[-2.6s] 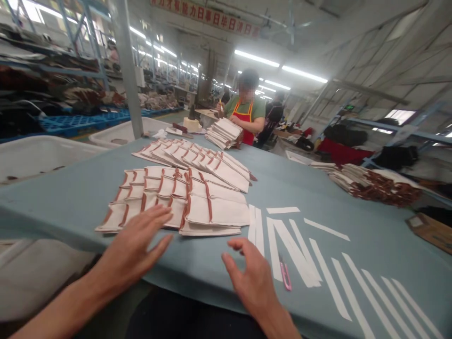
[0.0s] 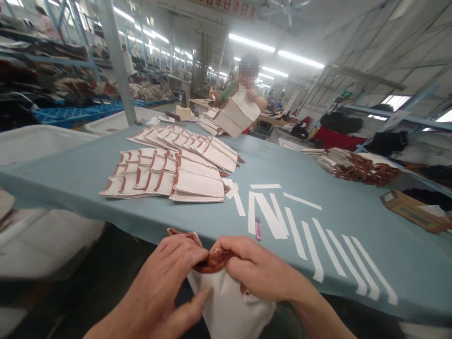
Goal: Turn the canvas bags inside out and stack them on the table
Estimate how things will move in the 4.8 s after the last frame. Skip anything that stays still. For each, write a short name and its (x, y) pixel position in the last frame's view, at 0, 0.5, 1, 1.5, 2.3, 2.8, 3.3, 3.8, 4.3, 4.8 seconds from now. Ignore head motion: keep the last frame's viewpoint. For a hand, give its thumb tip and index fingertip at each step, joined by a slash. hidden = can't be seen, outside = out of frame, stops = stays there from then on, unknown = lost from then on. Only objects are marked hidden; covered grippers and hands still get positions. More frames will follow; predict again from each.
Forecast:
cream canvas bag with brown trim: (225, 301) (221, 305) (207, 300) (206, 297) (194, 337) (182, 309) (178, 319) (176, 318) outside outside
left hand: (198, 282)/(211, 265) (198, 289)/(201, 282) (187, 324)/(188, 335) (199, 291)/(193, 307) (188, 310)/outside (182, 301)/(188, 332) (182, 309)/(181, 334) (178, 303)/(179, 330) (160, 318)/outside (162, 314)/outside
right hand: (229, 273)/(212, 271) (220, 278)/(206, 279) (212, 272)/(200, 270) (192, 260)/(185, 264) (182, 324)/(199, 304) (194, 307)/(197, 311) (192, 309)/(190, 317) (186, 318)/(185, 319) (165, 321)/(155, 330) (172, 303)/(169, 326)

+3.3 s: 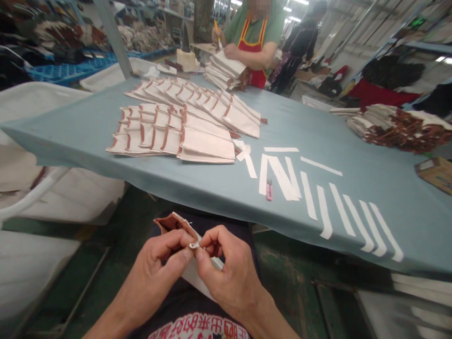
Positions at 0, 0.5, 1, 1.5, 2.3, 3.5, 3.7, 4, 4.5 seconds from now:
cream canvas bag with brown trim: (189, 256) (187, 255) (177, 287) (172, 287) (186, 269) hidden hidden hidden hidden
white fabric strip: (244, 153) (244, 153) (244, 153) (244, 153) (244, 153) (244, 153) (244, 153) (241, 152) (243, 140)
left hand: (193, 249)/(193, 267) (188, 244)/(191, 264) (172, 254)/(162, 281) (172, 252)/(162, 284) (181, 232)/(168, 258) unknown
right hand: (203, 250)/(201, 255) (198, 256)/(196, 256) (176, 257)/(167, 263) (182, 244)/(181, 261) (185, 227)/(187, 232) (254, 175)/(250, 177) (255, 160)/(253, 160) (239, 157)/(240, 152) (251, 141)/(249, 144)

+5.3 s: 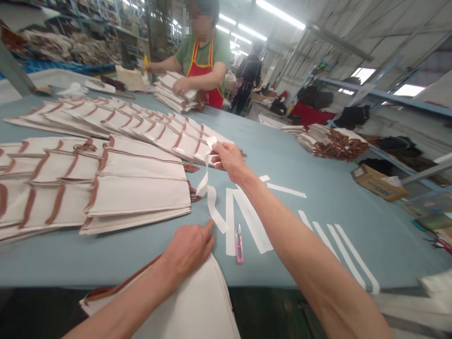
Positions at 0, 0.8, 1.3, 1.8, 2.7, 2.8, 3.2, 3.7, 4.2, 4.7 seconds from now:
cream canvas bag with brown trim: (180, 306) (196, 285) (144, 299) (138, 295) outside outside outside hidden hidden hidden
white fabric strip: (208, 162) (203, 167) (223, 166) (225, 157) (200, 168) (195, 168) outside outside outside outside
white fabric strip: (214, 209) (213, 191) (218, 215) (215, 223) (212, 234) stops
left hand: (212, 241)/(209, 231) (216, 212)/(213, 204) (207, 245)/(203, 242) (214, 253)/(210, 248) (182, 274)/(174, 292) (182, 279)/(169, 303) unknown
right hand: (209, 146)/(212, 151) (207, 159)/(209, 164) (223, 149)/(224, 153) (229, 133)/(230, 133) (191, 137)/(205, 157) (186, 138)/(202, 160) unknown

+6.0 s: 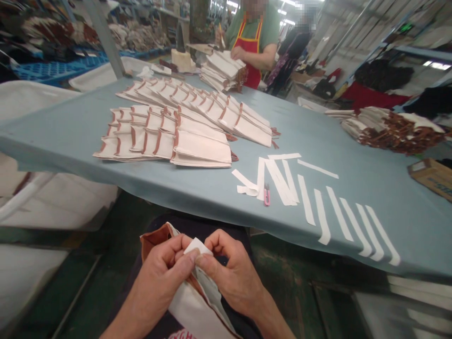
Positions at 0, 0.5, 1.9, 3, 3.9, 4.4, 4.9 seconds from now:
cream canvas bag with brown trim: (192, 294) (166, 289) (170, 296) (192, 289) (193, 283) (193, 293) (190, 297)
white fabric strip: (199, 252) (184, 265) (193, 268) (211, 269) (210, 263) (206, 289) (201, 295)
left hand: (208, 248)/(195, 265) (140, 249)/(153, 282) (170, 266)/(166, 299) (202, 250)/(184, 287) (198, 262)/(195, 278) (188, 271)/(196, 290) (184, 279)/(197, 295)
right hand: (193, 253)/(206, 261) (189, 265)/(189, 277) (193, 272)/(193, 278) (205, 265)/(214, 281) (197, 254)/(211, 270) (194, 270)/(206, 279) (187, 276)/(205, 286)

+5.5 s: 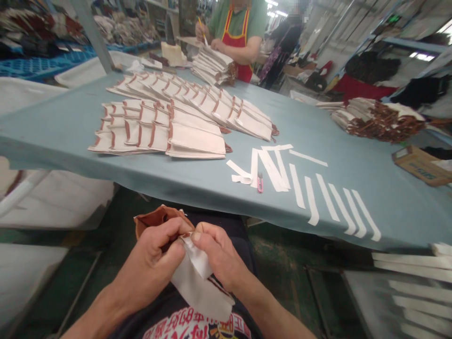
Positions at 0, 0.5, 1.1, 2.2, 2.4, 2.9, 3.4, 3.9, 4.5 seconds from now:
cream canvas bag with brown trim: (189, 273) (182, 286) (184, 272) (184, 271) (174, 274) (176, 283) (206, 272) (203, 270) (197, 274)
white fabric strip: (198, 258) (205, 262) (202, 278) (204, 287) (194, 290) (193, 299) (190, 284) (189, 289) (193, 290)
left hand: (181, 240)/(188, 254) (185, 229)/(185, 250) (183, 233)/(189, 248) (186, 236)/(169, 264) (179, 244)/(159, 260) (196, 238)/(181, 270) (196, 222)/(169, 253) (195, 244)/(179, 268) (192, 229)/(182, 255)
right hand: (187, 238)/(202, 249) (207, 219)/(200, 203) (194, 241)/(218, 242) (212, 253)/(211, 261) (203, 248)/(203, 256) (204, 251)/(209, 259) (185, 243)/(209, 247) (201, 244)/(201, 240) (200, 227)/(212, 243)

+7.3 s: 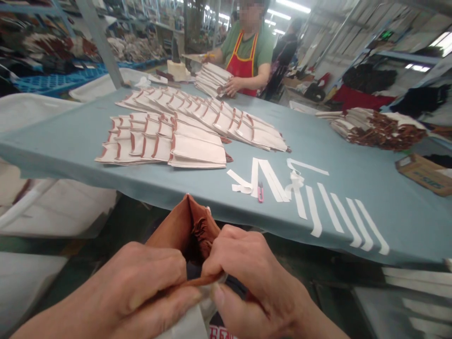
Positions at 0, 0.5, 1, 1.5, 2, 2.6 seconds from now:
cream canvas bag with brown trim: (192, 282) (169, 281) (164, 291) (177, 297) (192, 282) (204, 277)
right hand: (217, 293)/(212, 301) (198, 259)/(201, 262) (203, 258)/(210, 273) (208, 231)/(218, 244) (204, 253)/(216, 242) (216, 242)/(221, 242)

